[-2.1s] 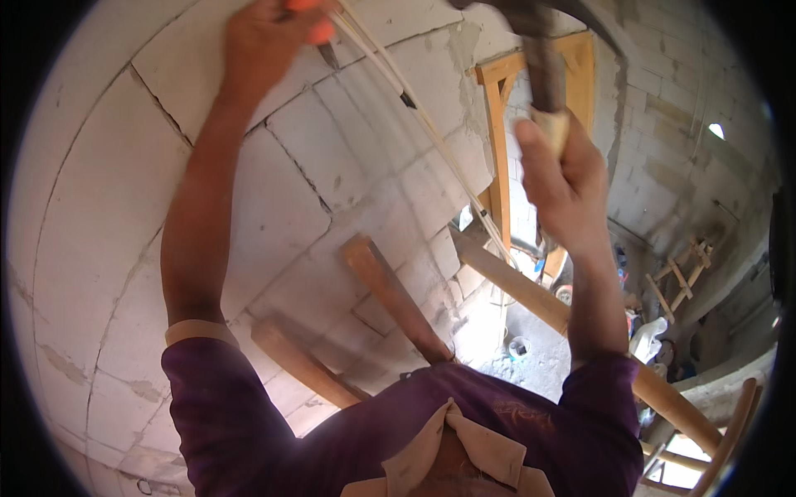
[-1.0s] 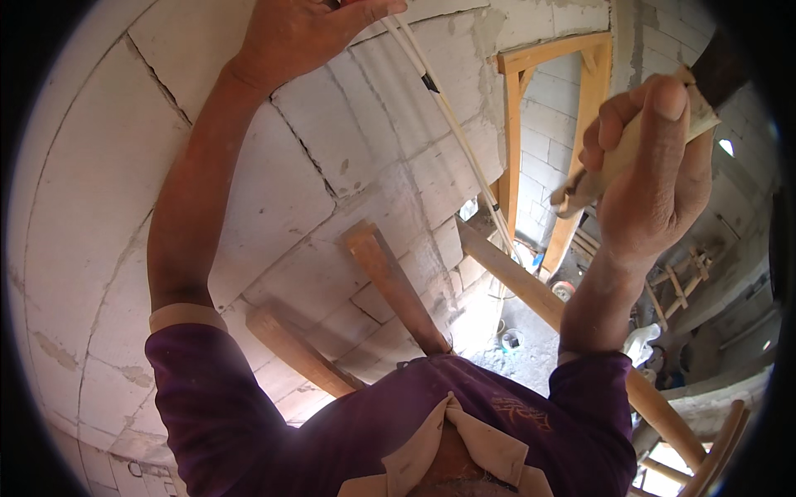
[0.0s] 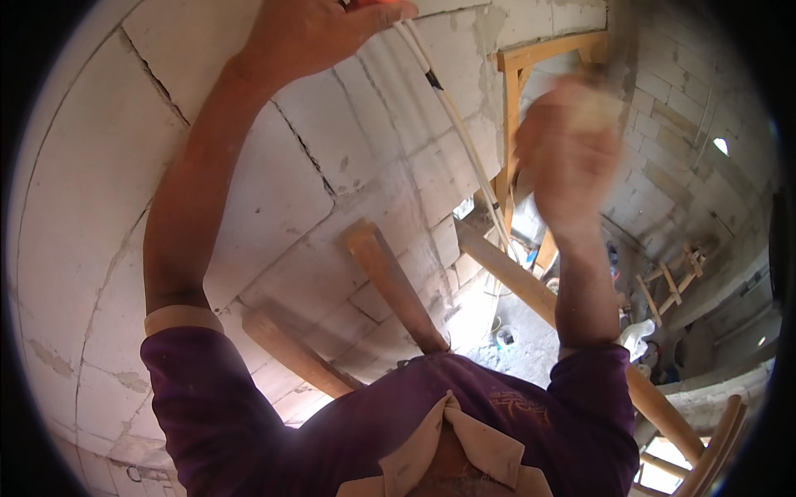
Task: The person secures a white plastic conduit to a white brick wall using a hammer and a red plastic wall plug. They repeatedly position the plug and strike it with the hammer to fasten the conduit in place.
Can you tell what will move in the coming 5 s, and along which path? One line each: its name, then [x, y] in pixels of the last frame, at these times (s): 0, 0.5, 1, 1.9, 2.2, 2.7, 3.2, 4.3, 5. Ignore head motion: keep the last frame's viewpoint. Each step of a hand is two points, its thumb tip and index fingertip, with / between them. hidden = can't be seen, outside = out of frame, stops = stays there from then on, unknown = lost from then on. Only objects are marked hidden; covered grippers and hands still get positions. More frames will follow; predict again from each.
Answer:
claw hammer: [607, 77] [618, 105] [661, 154] [672, 63] [653, 58] [585, 51] [656, 128] [644, 32] [681, 94]
chisel with orange-red grip: [371, 4] [372, 17] outside outside outside [393, 31] outside hidden outside
left hand: [403, 10]/outside [381, 27]/outside outside outside outside [392, 42]/[390, 14] outside outside outside
right hand: [501, 94]/[497, 98] [587, 128]/[573, 145] [633, 181]/[606, 190] [576, 36]/[554, 23] [540, 53]/[524, 43] [553, 85]/[547, 99] [627, 160]/[598, 166] [546, 29]/[522, 51] [670, 125]/[618, 136]

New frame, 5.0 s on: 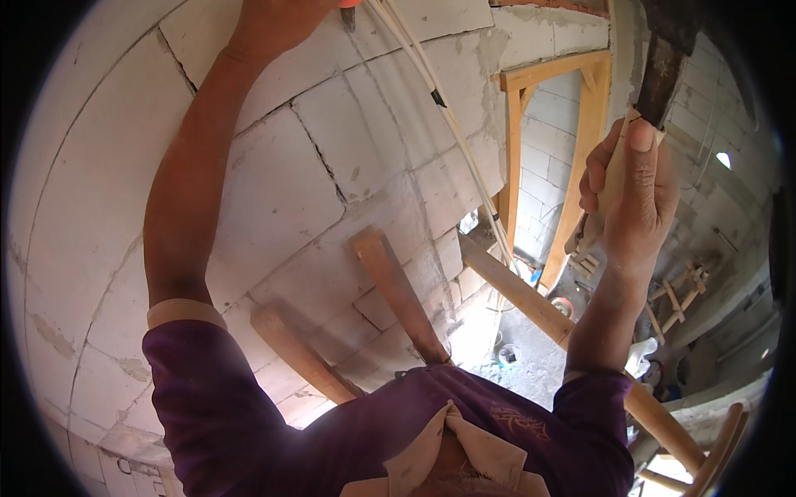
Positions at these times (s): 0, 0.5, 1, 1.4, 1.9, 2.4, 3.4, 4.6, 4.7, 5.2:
claw hammer: [654, 97] [616, 82] [623, 23] [647, 139] [525, 277] [474, 319] [587, 287] [474, 253] [461, 239] [441, 220]
chisel with orange-red grip: [350, 6] [369, 29] [389, 55] [405, 76] [93, 134] [242, 236] [306, 274] [299, 271] [300, 272] [306, 274]
left hand: outside [384, 3]/outside [396, 12]/outside [396, 72]/[405, 48] [110, 129]/[98, 99] [256, 254]/[254, 221] [307, 288]/[313, 260] [306, 293]/[308, 262] [306, 295]/[309, 263] [315, 294]/[314, 259]
right hand: [643, 125]/[599, 142] [612, 110]/[578, 137] [601, 32]/[557, 55] [631, 161]/[592, 179] [511, 295]/[515, 300] [471, 340]/[482, 336] [571, 284]/[575, 289] [460, 272]/[460, 260] [449, 257]/[457, 243] [430, 237]/[448, 226]

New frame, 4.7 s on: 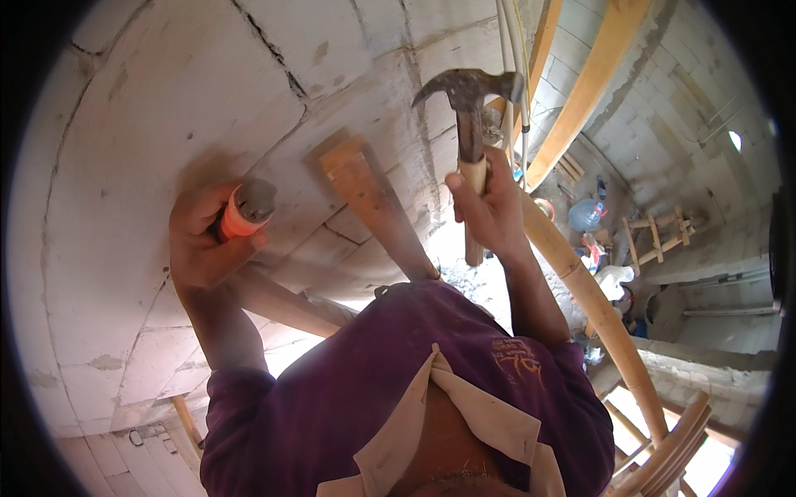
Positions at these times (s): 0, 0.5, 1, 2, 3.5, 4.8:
claw hammer: [470, 147] [442, 117] [496, 118] [467, 111] [460, 115] [442, 93]
chisel with orange-red grip: [246, 211] [254, 214] [257, 211] [267, 215] [262, 209] [266, 203]
left hand: [259, 242]/[258, 195] [271, 242]/[265, 189] [272, 244]/[266, 187] [278, 242]/[274, 191] [277, 239]/[272, 189] [279, 234]/[279, 185]
right hand: [454, 171]/[464, 151] [427, 139]/[449, 125] [442, 129]/[467, 118] [441, 138]/[465, 132] [429, 141]/[452, 136] [431, 113]/[453, 102]

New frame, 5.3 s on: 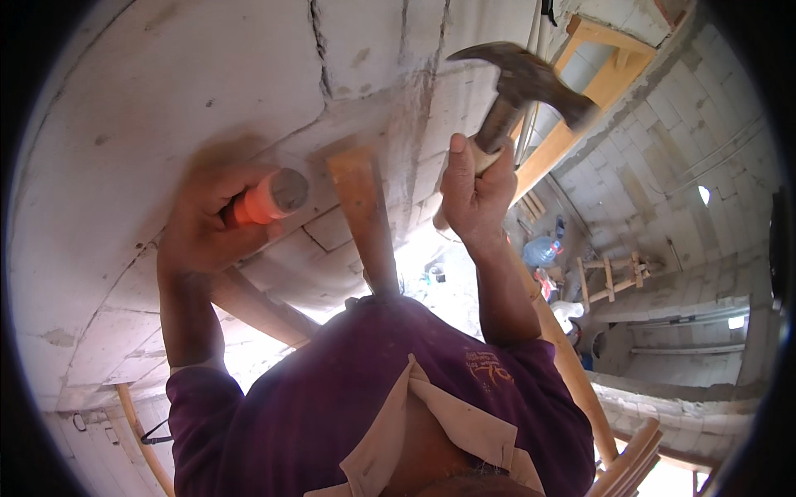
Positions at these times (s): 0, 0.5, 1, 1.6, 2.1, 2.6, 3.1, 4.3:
claw hammer: [494, 129] [436, 124] [483, 120] [446, 125] [440, 125] [408, 131] [442, 110] [404, 131]
chisel with orange-red grip: [267, 200] [265, 194] [266, 197] [255, 195] [238, 196] [240, 191] [238, 198] [242, 192]
left hand: [270, 229]/[281, 180] [272, 229]/[280, 180] [274, 233]/[276, 180] [260, 218]/[265, 176] [243, 219]/[250, 177] [246, 220]/[256, 178] [250, 223]/[252, 179] [260, 218]/[256, 176]
right hand: [439, 138]/[453, 140] [426, 148]/[446, 141] [441, 138]/[463, 132] [432, 146]/[454, 148] [411, 146]/[438, 140] [397, 158]/[421, 154] [414, 133]/[432, 130] [389, 156]/[410, 154]

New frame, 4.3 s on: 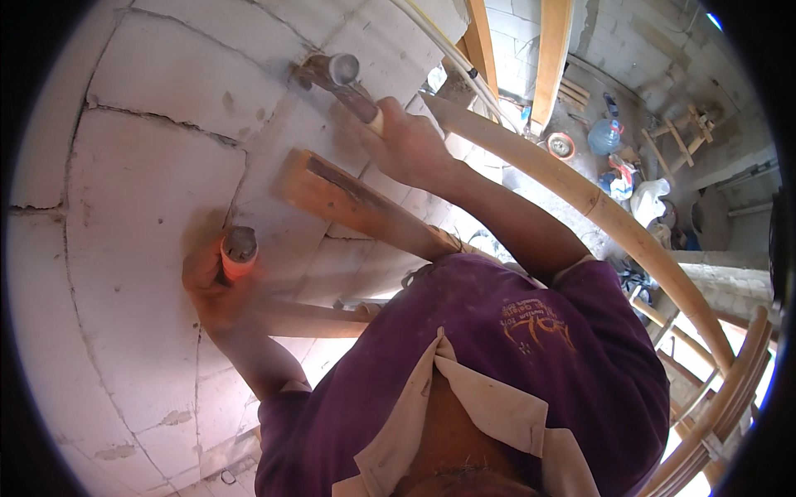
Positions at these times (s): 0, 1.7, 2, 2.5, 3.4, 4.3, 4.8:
claw hammer: [361, 106] [390, 147] [396, 124] [415, 124] [414, 164] [560, 310] [532, 253]
chisel with orange-red grip: [238, 253] [237, 254] [236, 254] [232, 257] [230, 257] [229, 274] [235, 282]
left hand: [260, 265]/[243, 234] [255, 269]/[241, 235] [255, 266]/[241, 234] [253, 269]/[238, 236] [255, 273]/[235, 235] [246, 271]/[233, 249] [245, 264]/[234, 248]
right hand: [360, 137]/[384, 120] [388, 161]/[410, 152] [395, 152]/[418, 141] [400, 155]/[423, 139] [421, 184]/[436, 174] [562, 318]/[560, 300] [530, 268]/[537, 267]

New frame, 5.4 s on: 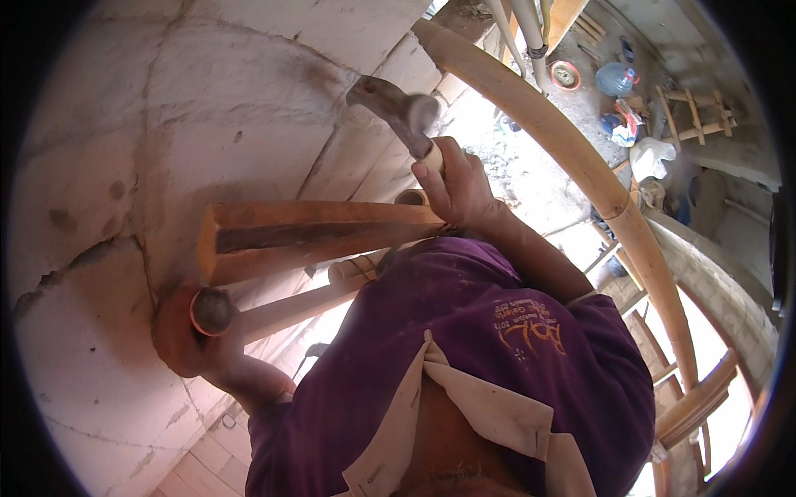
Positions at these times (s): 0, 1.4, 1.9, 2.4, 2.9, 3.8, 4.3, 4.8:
claw hammer: [414, 139] [428, 134] [417, 133] [431, 138] [511, 180] [535, 208] [535, 239] [537, 204]
chisel with orange-red grip: [209, 312] [201, 297] [196, 296] [189, 295] [195, 290] [189, 282] [185, 275] [144, 333]
left hand: [212, 286]/[193, 284] [204, 276]/[185, 272] [204, 277]/[179, 266] [199, 277]/[175, 269] [205, 279]/[177, 267] [202, 269]/[174, 262] [200, 260]/[170, 258] [145, 339]/[107, 307]
right hand: [409, 164]/[425, 152] [417, 159]/[437, 149] [419, 160]/[436, 150] [426, 161]/[440, 153] [508, 195]/[515, 195] [536, 220]/[537, 208] [534, 251]/[535, 240] [532, 218]/[539, 220]

